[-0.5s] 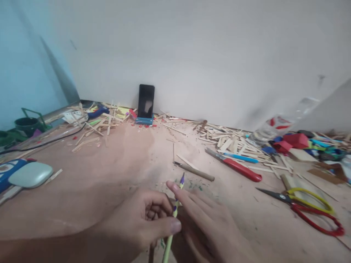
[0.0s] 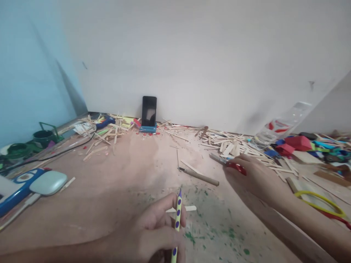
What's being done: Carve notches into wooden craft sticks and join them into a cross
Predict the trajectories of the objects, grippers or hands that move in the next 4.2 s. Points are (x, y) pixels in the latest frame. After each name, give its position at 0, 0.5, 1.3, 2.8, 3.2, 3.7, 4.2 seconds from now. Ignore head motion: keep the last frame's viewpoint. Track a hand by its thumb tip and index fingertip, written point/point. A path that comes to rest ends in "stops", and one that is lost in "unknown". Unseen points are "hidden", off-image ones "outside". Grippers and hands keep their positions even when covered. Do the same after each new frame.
yellow-green pencil with purple spots: (177, 225) (178, 230) (175, 231) (187, 244) (182, 250) stops
left hand: (193, 240)/(183, 225) (190, 201)/(190, 218) (185, 207)/(182, 224) (202, 220)/(194, 238) (200, 219)/(192, 224) (196, 220)/(195, 223) (199, 219)/(194, 224)

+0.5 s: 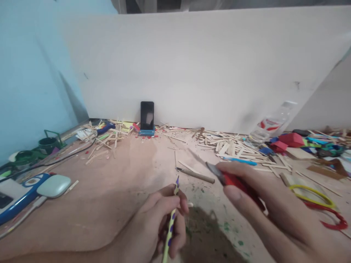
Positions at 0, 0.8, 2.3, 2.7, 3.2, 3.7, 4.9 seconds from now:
yellow-green pencil with purple spots: (172, 221) (171, 224) (181, 234) (177, 241) (176, 243) stops
red utility knife: hidden (205, 203) (207, 209) stops
left hand: (182, 194)/(183, 211) (179, 202)/(178, 219) (193, 211)/(188, 230) (192, 212)/(187, 218) (190, 214)/(190, 217) (192, 212)/(189, 219) (189, 215)/(189, 215)

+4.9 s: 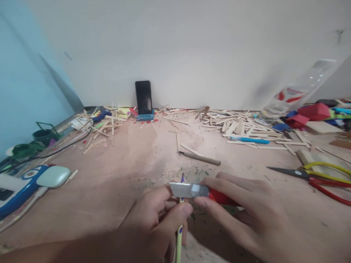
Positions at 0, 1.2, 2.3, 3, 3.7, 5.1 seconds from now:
yellow-green pencil with purple spots: (180, 230) (182, 227) (183, 237) (186, 237) (197, 226) (188, 237)
red utility knife: (214, 195) (236, 183) (219, 200) (220, 197) (228, 178) (219, 202)
left hand: (193, 201)/(193, 199) (198, 205)/(188, 219) (196, 211)/(198, 216) (197, 213)/(192, 231) (202, 238)/(189, 250) (198, 207)/(196, 228)
right hand: (201, 199)/(207, 203) (216, 183)/(220, 185) (199, 205)/(213, 212) (201, 198)/(218, 210) (212, 172)/(233, 193) (201, 204)/(214, 209)

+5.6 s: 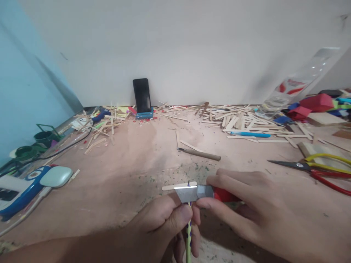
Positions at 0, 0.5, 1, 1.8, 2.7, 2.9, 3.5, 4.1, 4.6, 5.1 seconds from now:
yellow-green pencil with purple spots: (189, 230) (189, 231) (189, 235) (187, 235) (188, 243) (188, 243) (189, 249) (189, 251) (188, 220) (187, 219)
red utility knife: (219, 194) (219, 193) (219, 194) (217, 199) stops
left hand: (196, 201)/(197, 223) (196, 202)/(198, 224) (205, 210)/(201, 222) (194, 205)/(198, 223) (199, 219)/(193, 258) (199, 218)/(193, 258) (206, 222)/(201, 243) (213, 229)/(200, 242) (210, 228)/(199, 245) (207, 228)/(200, 242)
right hand: (199, 197)/(211, 199) (200, 195)/(211, 197) (200, 196)/(210, 199) (200, 204)/(213, 210) (199, 202)/(215, 208) (200, 203)/(212, 205) (198, 206)/(202, 196) (199, 206)/(201, 194) (201, 203)/(204, 195) (200, 205)/(207, 200)

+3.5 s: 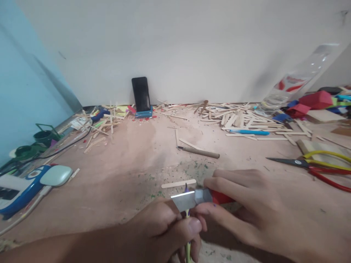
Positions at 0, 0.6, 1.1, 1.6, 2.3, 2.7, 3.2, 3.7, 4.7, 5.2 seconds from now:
yellow-green pencil with purple spots: (188, 244) (188, 246) (187, 217) (186, 215) (187, 243) (188, 242) (188, 230) (166, 163) (206, 180) (200, 178)
red utility knife: (217, 197) (216, 198) (217, 196) (215, 196) (215, 198) (215, 197) (227, 192) (240, 144) (233, 148) (233, 148)
wooden craft stick: (179, 183) (179, 183) (179, 183) (179, 183) (179, 183) (179, 183) hidden hidden (172, 181) (167, 181)
left hand: (205, 218)/(200, 238) (211, 224)/(198, 238) (208, 224)/(198, 240) (206, 224)/(199, 237) (201, 221)/(200, 235) (202, 216)/(200, 241) (201, 210)/(199, 223) (162, 141)/(167, 152) (164, 180)/(165, 189) (159, 177)/(162, 186)
right hand: (196, 203)/(201, 193) (198, 202)/(200, 191) (199, 200)/(202, 192) (198, 201)/(205, 197) (197, 203)/(200, 196) (198, 204)/(200, 200) (210, 198)/(213, 189) (229, 143)/(234, 147) (178, 175)/(176, 171) unknown

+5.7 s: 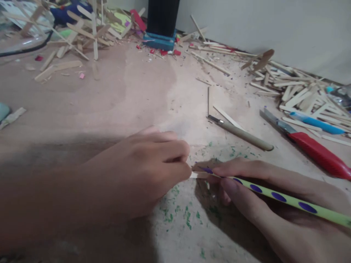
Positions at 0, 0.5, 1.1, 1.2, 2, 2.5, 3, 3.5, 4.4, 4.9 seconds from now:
yellow-green pencil with purple spots: (273, 195) (280, 197) (283, 197) (283, 197) (283, 198) (280, 199) (279, 197) (283, 197) stops
left hand: (176, 169)/(178, 180) (179, 165)/(175, 184) (179, 163)/(178, 183) (179, 164)/(178, 183) (181, 167)/(179, 186) (181, 167)/(182, 184) (182, 167)/(180, 183) (182, 165)/(182, 183) (184, 168)/(178, 184) (186, 164)/(182, 182)
right hand: (219, 177)/(214, 177) (213, 181)/(217, 183) (213, 181)/(218, 187) (210, 179)/(213, 184) (211, 180)/(214, 184) (211, 183)/(212, 184) (213, 179)/(214, 184) (211, 180)/(215, 184) (217, 181)/(219, 189) (215, 179)/(218, 188)

